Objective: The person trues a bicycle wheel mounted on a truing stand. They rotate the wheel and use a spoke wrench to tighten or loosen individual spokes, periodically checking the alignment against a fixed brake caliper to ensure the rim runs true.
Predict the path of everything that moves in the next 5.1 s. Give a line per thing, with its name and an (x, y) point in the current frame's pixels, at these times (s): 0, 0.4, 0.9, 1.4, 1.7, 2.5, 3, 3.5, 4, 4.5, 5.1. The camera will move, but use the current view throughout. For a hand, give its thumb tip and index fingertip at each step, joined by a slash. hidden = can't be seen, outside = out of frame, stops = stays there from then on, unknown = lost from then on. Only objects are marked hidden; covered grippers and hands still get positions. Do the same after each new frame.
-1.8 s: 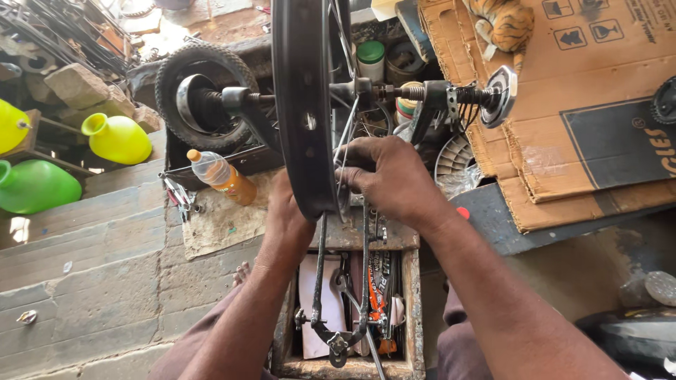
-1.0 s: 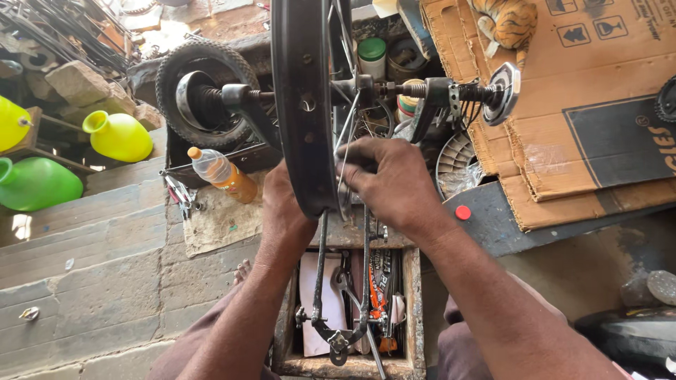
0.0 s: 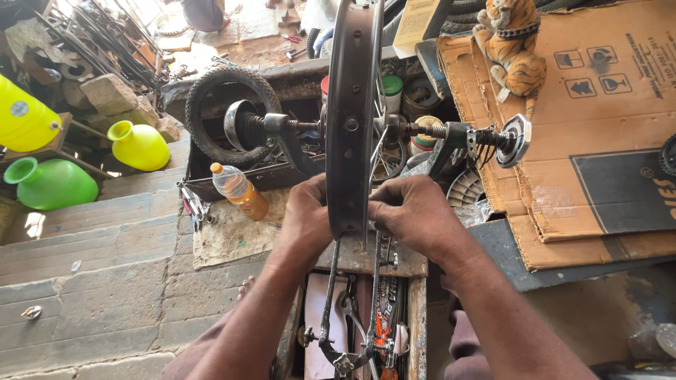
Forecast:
black spoked bicycle wheel: (353, 118) (345, 117) (354, 115) (355, 116) (361, 117) (358, 115) (361, 117) (369, 115) (363, 115) stops
left hand: (365, 199)/(357, 191) (359, 203)/(352, 201) (365, 199)/(360, 189) (360, 190)/(360, 180) (359, 185)/(358, 180) (359, 185)/(353, 179) (233, 152)/(292, 146) (360, 188)/(364, 180) (361, 193)/(370, 186) (359, 201)/(369, 194) (361, 196)/(371, 193)
right hand: (364, 207)/(368, 208) (362, 199)/(373, 179) (367, 194)/(370, 172) (373, 204)/(369, 184) (367, 203)/(362, 184) (376, 205)/(363, 186) (379, 205)/(366, 182) (374, 198)/(364, 181) (375, 208)/(378, 182) (369, 215)/(374, 184) (368, 208)/(372, 186)

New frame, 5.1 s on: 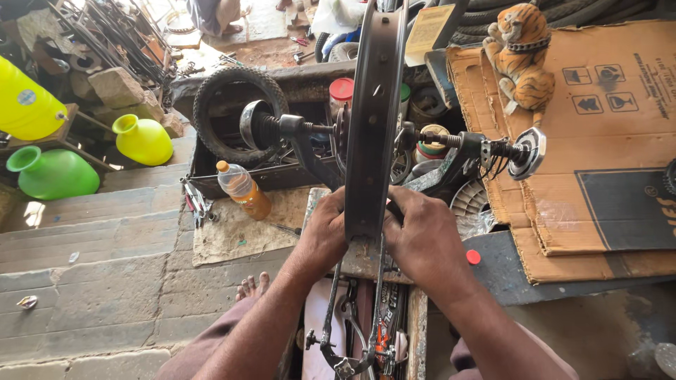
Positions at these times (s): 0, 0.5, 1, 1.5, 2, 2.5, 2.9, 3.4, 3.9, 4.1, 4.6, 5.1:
left hand: (371, 202)/(379, 199) (370, 201)/(379, 197) (373, 204)/(376, 197) (372, 200)/(352, 176) (354, 188)/(362, 176) (371, 195)/(365, 187) (370, 204)/(368, 193) (375, 198)/(371, 189) (377, 197)/(373, 193) (380, 202)/(372, 192) (388, 207)/(364, 180) (355, 182)/(350, 166)
right hand: (376, 214)/(381, 192) (373, 218)/(383, 187) (373, 210)/(380, 186) (384, 205)/(381, 183) (369, 200)/(368, 180) (376, 207)/(370, 188) (375, 203)/(372, 186) (378, 195)/(375, 180) (378, 207)/(377, 193) (379, 208)/(378, 194) (381, 209)/(374, 191) (382, 211)/(369, 201)

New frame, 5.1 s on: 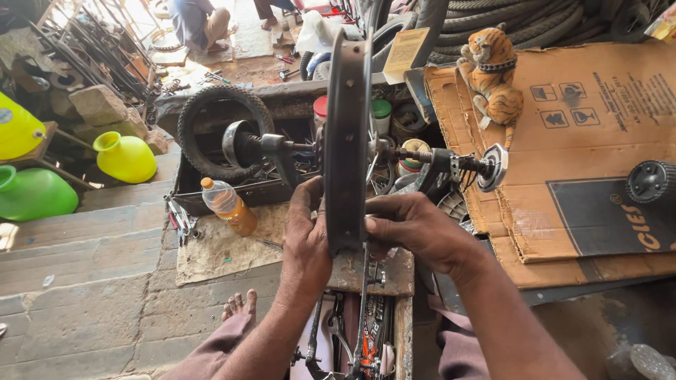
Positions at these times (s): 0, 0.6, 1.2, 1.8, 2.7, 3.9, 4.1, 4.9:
black spoked bicycle wheel: (349, 144) (361, 145) (372, 143) (373, 142) (381, 138) (386, 133) stops
left hand: (335, 198)/(330, 182) (332, 193)/(345, 185) (332, 201)/(339, 189) (343, 214)/(338, 189) (346, 221)/(347, 195) (344, 218)/(348, 195) (343, 219)/(347, 196) (368, 248)/(373, 241)
right hand: (362, 225)/(350, 216) (349, 218)/(363, 214) (356, 219)/(360, 219) (357, 204)/(358, 199) (369, 195)/(367, 193) (374, 196)/(366, 199) (373, 207)/(369, 200) (368, 201)/(369, 196)

